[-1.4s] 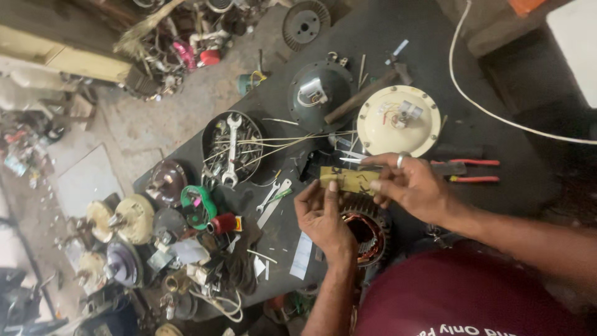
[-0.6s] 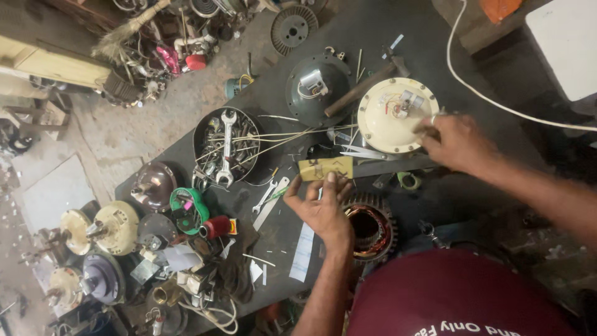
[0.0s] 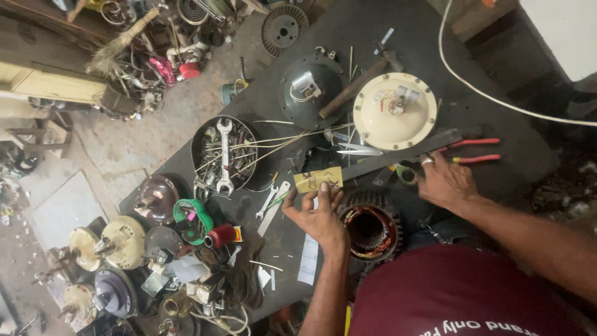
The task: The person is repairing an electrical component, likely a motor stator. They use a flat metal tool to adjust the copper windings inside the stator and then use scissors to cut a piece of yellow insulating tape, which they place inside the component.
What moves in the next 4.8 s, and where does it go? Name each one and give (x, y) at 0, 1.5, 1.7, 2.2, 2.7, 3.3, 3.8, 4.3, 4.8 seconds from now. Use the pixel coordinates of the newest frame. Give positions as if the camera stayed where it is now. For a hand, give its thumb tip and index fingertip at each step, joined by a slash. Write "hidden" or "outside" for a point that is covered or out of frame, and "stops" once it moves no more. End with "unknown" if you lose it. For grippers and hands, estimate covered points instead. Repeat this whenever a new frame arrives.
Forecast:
yellow insulating tape piece: (318, 180) (307, 157) (306, 156) (311, 157) (334, 164) (410, 199) (419, 191) (358, 183) (351, 170)
green-handled scissors: (390, 163) (350, 195) (349, 193) (352, 195) (390, 161) (416, 135) (412, 132) (423, 152) (414, 199)
left hand: (323, 187)/(294, 187) (313, 162)/(284, 168) (315, 161)/(284, 167) (320, 164)/(289, 169) (339, 175)/(304, 166) (404, 211)/(390, 198) (413, 206)/(402, 195) (366, 192)/(346, 187) (363, 178)/(340, 175)
right hand: (415, 179)/(425, 158) (354, 228)/(352, 220) (353, 226)/(348, 215) (353, 229)/(348, 218) (377, 196)/(382, 190) (411, 187)/(405, 171) (415, 182)/(409, 168) (426, 188)/(423, 179) (421, 225)/(407, 202)

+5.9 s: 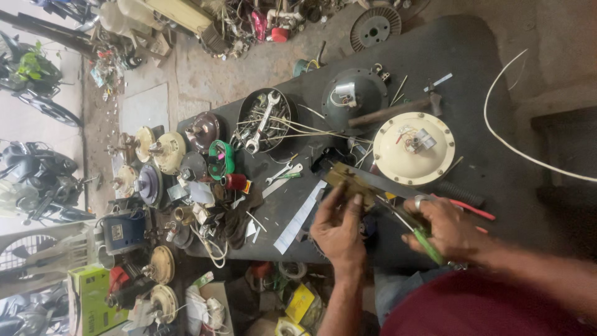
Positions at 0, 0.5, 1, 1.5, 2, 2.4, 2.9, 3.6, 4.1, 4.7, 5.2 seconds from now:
yellow insulating tape piece: (350, 186) (350, 191) (375, 213) (371, 223) (374, 226) (373, 227) (346, 229) (361, 198) (361, 188) (323, 197) (300, 202)
green-handled scissors: (399, 215) (401, 210) (415, 210) (439, 191) (400, 222) (397, 215) (408, 202) (353, 183) stops
left hand: (357, 199)/(344, 184) (356, 205)/(342, 186) (378, 226)/(362, 202) (376, 236)/(360, 213) (376, 237)/(359, 212) (378, 239)/(360, 215) (354, 237)/(321, 222) (336, 201)/(336, 203) (346, 189)/(347, 176) (318, 200)/(321, 193) (299, 210)/(299, 197)
right hand: (407, 237)/(405, 217) (414, 227)/(418, 228) (434, 234)/(433, 225) (445, 220)/(449, 198) (422, 246)/(420, 225) (420, 236)/(424, 228) (421, 230)/(441, 219) (375, 200)/(370, 192) (354, 190)/(351, 178) (326, 202)/(327, 193) (304, 205)/(305, 195)

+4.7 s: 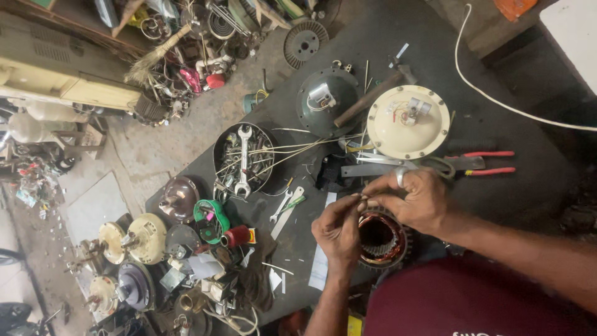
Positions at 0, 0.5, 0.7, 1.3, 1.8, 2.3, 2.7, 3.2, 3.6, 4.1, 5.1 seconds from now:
yellow insulating tape piece: (363, 199) (345, 213) (347, 215) (379, 263) (399, 276) (405, 275) (410, 288) (408, 222) (415, 227) (410, 233) (404, 253)
left hand: (357, 205)/(356, 197) (346, 222)/(339, 210) (348, 224)/(343, 216) (383, 270)/(374, 264) (402, 285)/(398, 280) (413, 286)/(404, 273) (402, 287)/(392, 281) (408, 267)/(377, 264) (419, 246)/(402, 243) (412, 248)/(405, 244) (392, 254)/(379, 250)
right hand: (371, 201)/(367, 191) (355, 213)/(350, 202) (358, 221)/(352, 208) (394, 259)/(380, 250) (415, 277)/(401, 273) (424, 281)/(409, 274) (411, 277)/(398, 276) (418, 212)/(402, 216) (437, 222)/(415, 224) (428, 227)/(409, 231) (418, 240)/(403, 242)

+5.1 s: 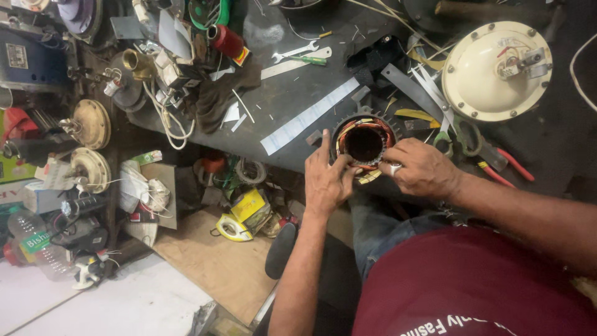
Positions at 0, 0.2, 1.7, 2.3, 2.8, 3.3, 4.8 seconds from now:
left hand: (356, 169)/(350, 157) (357, 168)/(349, 159) (378, 173)/(325, 148) (376, 173)/(330, 148) (365, 186)/(328, 157) (350, 183)/(315, 148) (379, 191)/(378, 162)
right hand: (394, 174)/(380, 166) (388, 178)/(385, 168) (386, 167)/(391, 106) (382, 172)/(391, 109) (380, 173)/(392, 115) (407, 172)/(391, 106) (404, 95)/(406, 84)

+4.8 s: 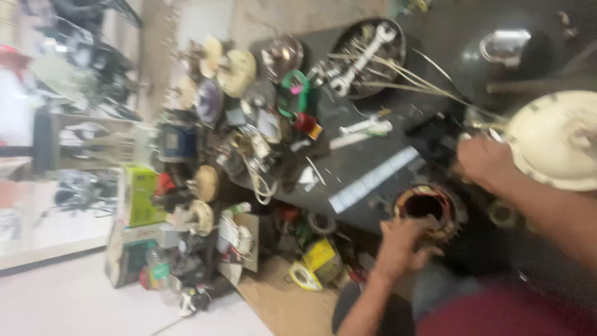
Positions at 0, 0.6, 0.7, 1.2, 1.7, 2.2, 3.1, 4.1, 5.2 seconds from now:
long flat dark metal blade: hidden (479, 197) (482, 211) (425, 259) (448, 271) (401, 199) (431, 165) hidden hidden
motor stator with copper windings: (425, 212) (422, 212) (420, 209) (415, 212) (419, 206) (411, 219) (409, 201) (417, 208) (425, 209)
left hand: (437, 251)/(434, 222) (418, 247)/(426, 223) (417, 249)/(420, 219) (422, 253)/(416, 220) (419, 250)/(422, 231) (429, 252)/(424, 229) (428, 241)/(420, 224) (429, 239)/(427, 234) (422, 248)/(426, 236)
right hand: (461, 155)/(464, 144) (467, 153)/(452, 172) (472, 186)/(461, 199) (411, 245)/(418, 252) (412, 253)/(436, 264) (389, 215)/(392, 214) (424, 185)/(445, 204) (411, 182)/(438, 201) (402, 236)/(407, 228)

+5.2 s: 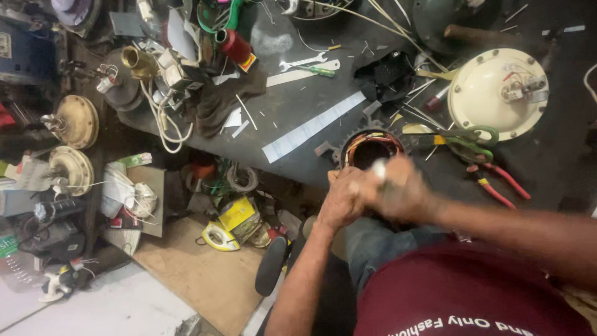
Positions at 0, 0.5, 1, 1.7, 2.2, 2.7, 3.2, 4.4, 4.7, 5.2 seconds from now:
long flat dark metal blade: hidden (375, 87) (483, 66) (428, 123) (428, 123) (428, 123) (428, 123) (428, 123) (428, 123) (403, 110)
left hand: (366, 195)/(371, 183) (368, 189)/(378, 178) (373, 188)/(376, 166) (367, 185)/(364, 158) (367, 190)/(351, 161) (366, 197)/(361, 171) (344, 187)/(361, 174) (371, 197)/(368, 181) (371, 195)/(370, 179) (373, 157)/(315, 147)
right hand: (358, 182)/(361, 174) (363, 124)/(390, 129) (442, 55)/(450, 73) (391, 167)/(367, 117) (388, 174)/(369, 114) (393, 185)/(374, 170) (394, 187)/(365, 169) (386, 189)/(376, 167) (393, 185)/(374, 172) (416, 137)/(413, 131)

